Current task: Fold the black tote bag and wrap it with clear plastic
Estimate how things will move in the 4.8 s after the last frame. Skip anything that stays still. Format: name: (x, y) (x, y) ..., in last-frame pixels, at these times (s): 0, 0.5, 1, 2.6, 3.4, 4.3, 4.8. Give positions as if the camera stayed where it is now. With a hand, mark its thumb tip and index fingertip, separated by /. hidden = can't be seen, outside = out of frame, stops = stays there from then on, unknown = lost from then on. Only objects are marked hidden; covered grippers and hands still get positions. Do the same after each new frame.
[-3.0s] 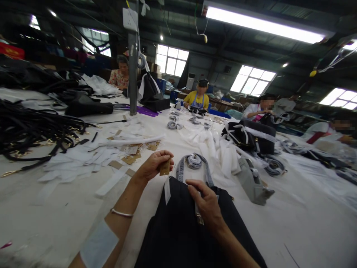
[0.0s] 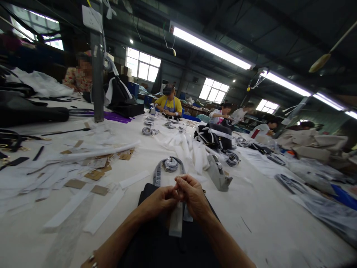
brown hang tag with string: (207, 184) (226, 174) hidden (170, 179) (159, 182) (159, 180) (151, 173)
left hand: (180, 205)/(178, 203) (155, 182)/(158, 181) (152, 186)/(157, 187) (161, 177)/(156, 182) (157, 174)/(155, 178) (156, 176)/(156, 172) (150, 169)/(149, 174)
right hand: (179, 178)/(178, 181) (199, 161)/(199, 164) (168, 187)/(166, 188) (173, 182)/(171, 179) (158, 182)/(158, 183) (157, 181)/(157, 183) (158, 187)/(157, 181)

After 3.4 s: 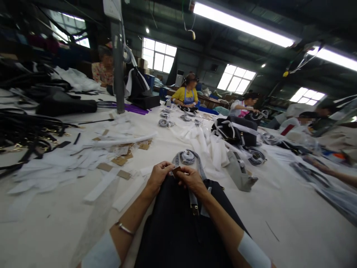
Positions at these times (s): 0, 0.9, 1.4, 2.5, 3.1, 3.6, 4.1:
brown hang tag with string: (177, 173) (177, 171) (168, 163) (171, 171) (177, 180) (178, 187) (173, 197)
left hand: (175, 165)/(174, 168) (174, 167)/(174, 162) (168, 160)/(167, 164) (167, 168)/(170, 157) (178, 177)/(179, 179) (185, 195)/(179, 201) (187, 215)/(177, 213)
right hand: (176, 173)/(176, 173) (175, 171)/(175, 173) (176, 177)/(175, 172) (178, 178)/(174, 175) (176, 177)/(174, 175) (214, 189)/(207, 182) (226, 218)/(222, 200)

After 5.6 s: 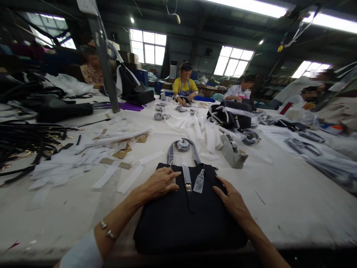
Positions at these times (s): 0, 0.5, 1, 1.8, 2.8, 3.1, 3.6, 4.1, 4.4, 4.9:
left hand: (178, 187)/(181, 176) (176, 201)/(180, 182) (176, 201)/(180, 181) (174, 192)/(177, 183) (173, 191)/(178, 184) (175, 194)/(179, 185) (175, 195)/(178, 187) (177, 202)/(177, 186) (176, 201)/(178, 189) (173, 198)/(176, 190)
right hand: (216, 186)/(216, 177) (215, 186)/(216, 177) (216, 186)/(215, 178) (222, 185)/(215, 175) (222, 186)/(215, 177) (218, 182)/(217, 170) (180, 207)/(177, 188) (182, 174)/(180, 167) (179, 176)/(178, 166) (202, 172)/(197, 165)

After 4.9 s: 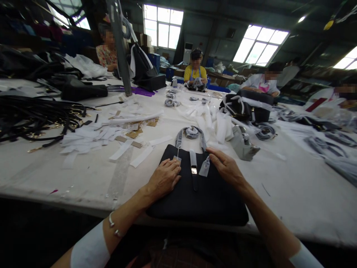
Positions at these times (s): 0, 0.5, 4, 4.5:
black tote bag: (195, 188) (195, 188) (188, 176) (193, 178)
left hand: (179, 176)/(183, 170) (180, 176)/(183, 169) (165, 162)/(163, 152) (154, 156)/(160, 156)
right hand: (209, 156)/(205, 150) (208, 172)/(206, 172) (230, 220)/(225, 222) (246, 179)/(235, 171)

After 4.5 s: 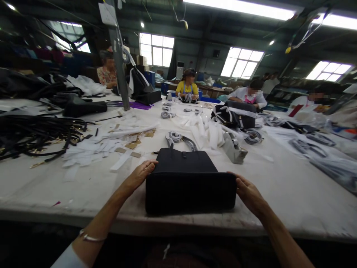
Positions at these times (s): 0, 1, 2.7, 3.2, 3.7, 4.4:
black tote bag: (189, 181) (187, 181) (185, 171) (183, 174) (183, 180) (183, 176)
right hand: (235, 178)/(227, 173) (230, 170)/(226, 171) (242, 175)/(232, 169) (212, 172)/(211, 174) (201, 167)/(201, 158) unknown

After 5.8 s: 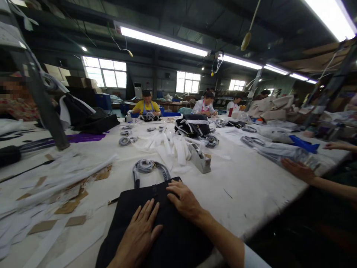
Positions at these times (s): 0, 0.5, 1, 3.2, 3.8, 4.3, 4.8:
left hand: (158, 225)/(160, 205) (155, 223)/(159, 209) (148, 222)/(155, 211) (130, 185)/(135, 185) (151, 169)/(152, 165) (148, 165)/(147, 161) (87, 185)/(89, 178)
right hand: (168, 197)/(165, 190) (174, 199)/(177, 183) (175, 200)/(179, 185) (115, 197)/(113, 197) (112, 197)/(106, 189) (111, 202)/(109, 200) (110, 204)/(109, 201)

